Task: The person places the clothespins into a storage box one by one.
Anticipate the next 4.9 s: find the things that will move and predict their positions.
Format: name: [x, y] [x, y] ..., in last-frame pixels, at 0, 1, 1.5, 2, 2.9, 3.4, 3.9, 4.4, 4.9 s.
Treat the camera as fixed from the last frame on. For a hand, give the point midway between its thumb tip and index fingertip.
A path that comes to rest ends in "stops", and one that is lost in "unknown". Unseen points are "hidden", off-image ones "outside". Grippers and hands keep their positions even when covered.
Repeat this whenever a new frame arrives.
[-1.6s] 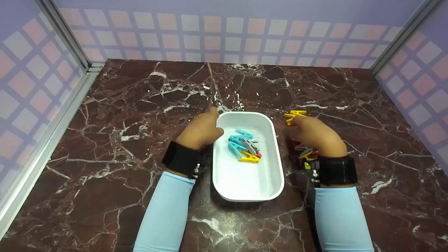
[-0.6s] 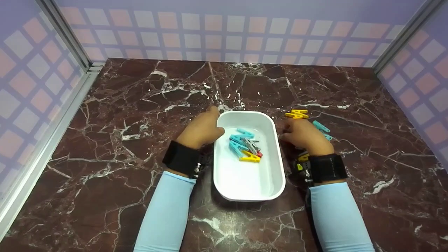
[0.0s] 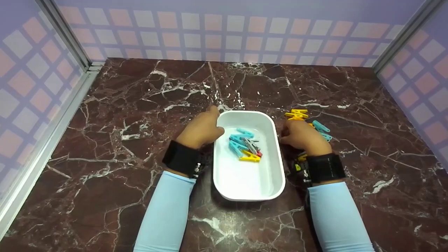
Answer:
red clothespin: hidden hidden [275, 124] [258, 129] [249, 141] [244, 147] [251, 149] stops
right hand: [278, 136] [281, 127] [269, 124] [250, 130] [238, 145] [237, 144] [236, 143] [237, 139] [261, 129]

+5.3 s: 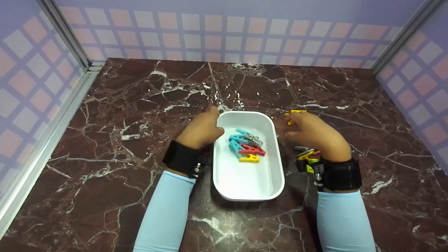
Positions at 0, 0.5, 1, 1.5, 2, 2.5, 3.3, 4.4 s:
turquoise clothespin: hidden hidden hidden hidden hidden hidden [280, 131] [283, 123]
right hand: [284, 127] [305, 125] [310, 129] [305, 129] [296, 135] [284, 132] [278, 131] [282, 123]

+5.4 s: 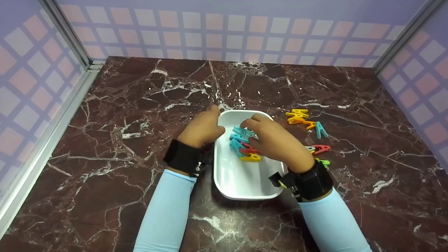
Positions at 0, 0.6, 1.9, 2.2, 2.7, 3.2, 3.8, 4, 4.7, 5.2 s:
gray clothespin: [309, 149] [309, 149] hidden [300, 147] [296, 142] [294, 142] [293, 142] [287, 139] [262, 128] [249, 127]
right hand: [243, 132] [245, 138] [287, 133] [300, 148] [293, 145] [292, 145] [290, 144] [290, 140] [257, 132] [243, 129]

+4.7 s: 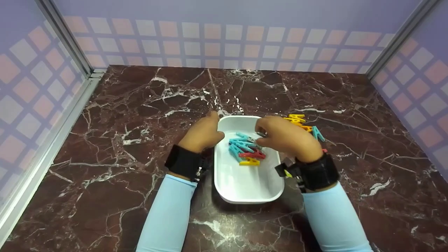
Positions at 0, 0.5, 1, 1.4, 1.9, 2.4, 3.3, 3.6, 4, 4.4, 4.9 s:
gray clothespin: [260, 133] [247, 132] [245, 135] [246, 136] [249, 142] stops
yellow clothespin: [307, 159] [307, 159] [307, 159] [307, 159] hidden hidden [300, 158] [295, 155] [294, 154] [289, 149] [289, 149]
right hand: [255, 136] [242, 135] [239, 134] [238, 135] [244, 133] [267, 136] [304, 153] [290, 150] stops

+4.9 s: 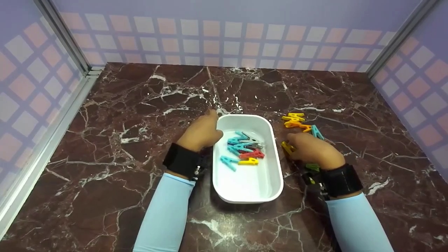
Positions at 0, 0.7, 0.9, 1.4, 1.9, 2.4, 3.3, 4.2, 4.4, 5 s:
yellow clothespin: [288, 148] [282, 137] [275, 135] [240, 144] [231, 152] [231, 152] stops
red clothespin: [316, 151] [316, 151] [316, 151] [316, 151] [316, 151] [316, 151] [316, 151] [311, 152] [307, 149] [307, 148]
right hand: [288, 148] [277, 137] [274, 135] [239, 147] [232, 153] [228, 151] [244, 139] [307, 149] [308, 149] [302, 145]

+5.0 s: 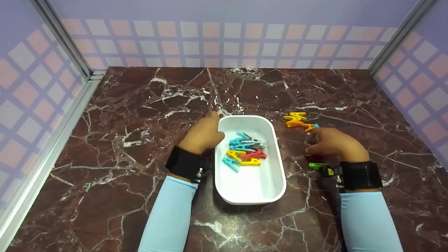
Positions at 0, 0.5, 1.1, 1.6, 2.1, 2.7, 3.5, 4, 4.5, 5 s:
red clothespin: [309, 147] [309, 146] [308, 145] [307, 145] hidden hidden hidden hidden hidden [243, 149]
right hand: [305, 145] [305, 147] [305, 148] [306, 149] [305, 148] [294, 138] [243, 152] [240, 152] [237, 149] [237, 144]

